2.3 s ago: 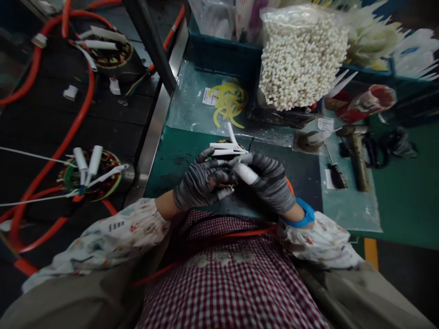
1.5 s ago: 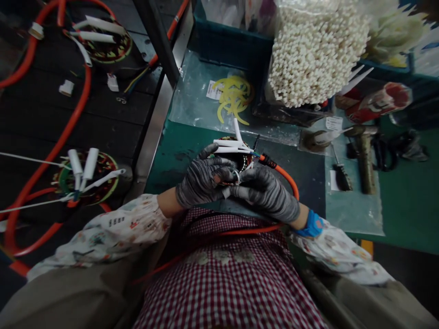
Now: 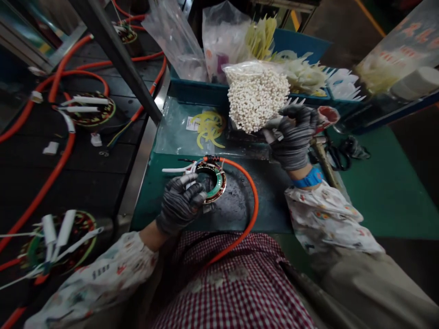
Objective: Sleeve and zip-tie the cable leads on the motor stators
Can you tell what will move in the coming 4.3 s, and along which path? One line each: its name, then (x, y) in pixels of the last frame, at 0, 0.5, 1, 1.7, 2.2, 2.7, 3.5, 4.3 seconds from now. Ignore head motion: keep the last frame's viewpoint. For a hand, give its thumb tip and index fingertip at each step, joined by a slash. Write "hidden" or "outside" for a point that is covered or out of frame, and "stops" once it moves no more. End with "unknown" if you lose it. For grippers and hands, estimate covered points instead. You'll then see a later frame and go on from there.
motor stator with orange cable: (208, 182) (210, 181) (211, 181) (206, 183) (208, 182) (210, 180) (207, 182) (212, 200)
white zip tie: (222, 167) (226, 164) (228, 163) (225, 164) (226, 163) (227, 163) (218, 164) (236, 230)
white zip tie: hidden (229, 205) (222, 216) (216, 208) (212, 203) (209, 204) (205, 207) (214, 236)
small white glue bottle with pointed nozzle: (281, 151) (281, 151) (281, 151) (281, 151) (281, 151) (281, 151) (287, 150) (220, 225)
left hand: (206, 195)/(205, 195) (210, 202)/(209, 193) (215, 206)/(210, 195) (214, 205)/(211, 194) (214, 204)/(211, 194) (211, 206)/(212, 198) (201, 173)/(201, 164) (198, 220)/(204, 196)
right hand: (262, 128)/(267, 129) (251, 188)/(263, 188) (241, 250)/(225, 239) (210, 180)/(207, 184) (214, 195)/(210, 193) (211, 214)/(209, 212) (280, 150)/(288, 150) (222, 232)/(216, 218)

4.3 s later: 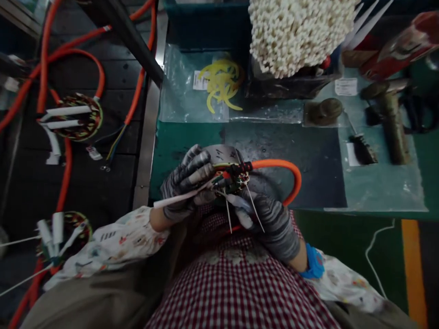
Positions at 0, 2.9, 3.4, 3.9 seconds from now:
motor stator with orange cable: (225, 174) (243, 160) (243, 164) (244, 167)
white zip tie: (254, 208) (277, 176) (276, 181) (275, 185)
white zip tie: (228, 214) (240, 206) (237, 212) (237, 209)
small white glue bottle with pointed nozzle: (235, 200) (345, 103) stops
left hand: (210, 196)/(214, 169) (247, 145)/(251, 130) (246, 153)/(251, 133) (250, 158)/(252, 135)
right hand: (238, 206)/(231, 192) outside/(382, 109) (233, 184)/(222, 177) (379, 154)/(359, 141)

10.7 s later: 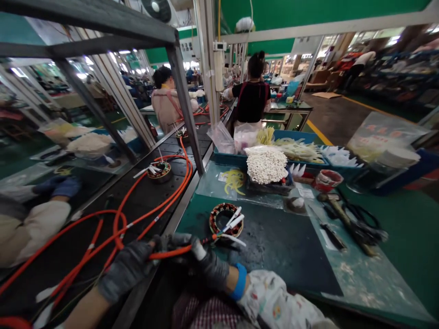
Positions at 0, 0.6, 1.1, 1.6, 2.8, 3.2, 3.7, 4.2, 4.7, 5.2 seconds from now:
motor stator with orange cable: (226, 222) (241, 227) (243, 230) (233, 222) (232, 222) (232, 221) (235, 224) (235, 215) (234, 216) (231, 217)
curved green circuit board: hidden hidden hidden hidden hidden hidden (268, 244) (274, 217) (259, 220) (251, 220)
right hand: (188, 242)/(166, 256) (287, 241)/(286, 247) (249, 247)/(248, 236) (270, 218)/(267, 205) (275, 221)/(270, 214) (257, 236)/(266, 212) (262, 248)/(258, 231) (267, 219)/(270, 217) (254, 223)/(252, 219) (249, 224)/(248, 219)

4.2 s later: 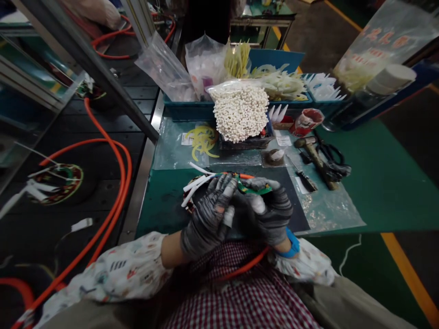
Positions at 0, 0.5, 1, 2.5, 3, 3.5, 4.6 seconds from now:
motor stator with orange cable: (206, 196) (205, 197) (202, 198) (202, 198) (199, 208) (206, 209) (216, 208)
curved green circuit board: (255, 188) (237, 194) (227, 195) (211, 200) hidden hidden hidden
curved yellow insulating strip: hidden hidden (206, 133) (212, 201) (195, 198) (192, 203) (212, 195)
left hand: (228, 209)/(237, 180) (221, 194)/(222, 192) (211, 150)/(207, 154) (198, 192)/(193, 169) (202, 210)/(194, 193) (200, 236)/(189, 197) (214, 235)/(208, 189)
right hand: (247, 193)/(250, 188) (231, 199)/(229, 194) (225, 199)/(224, 194) (208, 212)/(201, 206) (201, 230)/(193, 219) (201, 231)/(192, 229) (224, 229)/(218, 210)

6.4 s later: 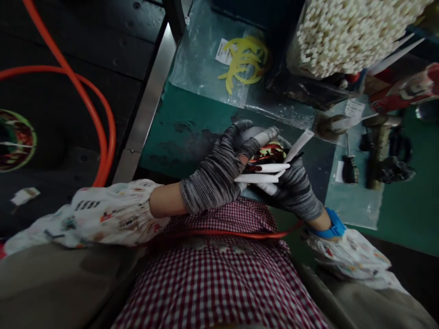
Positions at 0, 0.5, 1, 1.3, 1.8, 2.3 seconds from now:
motor stator with orange cable: (266, 161) (260, 156) (241, 141) stops
curved green circuit board: hidden hidden hidden (222, 134) (235, 144) (247, 154)
curved yellow insulating strip: (272, 145) (265, 139) hidden hidden hidden hidden
left hand: (252, 174)/(268, 137) (247, 171)/(268, 131) (236, 145)/(242, 144) (238, 162)/(249, 152) (238, 165)/(244, 155) (240, 165)/(239, 156)
right hand: (254, 179)/(250, 164) (250, 171)/(257, 139) unknown

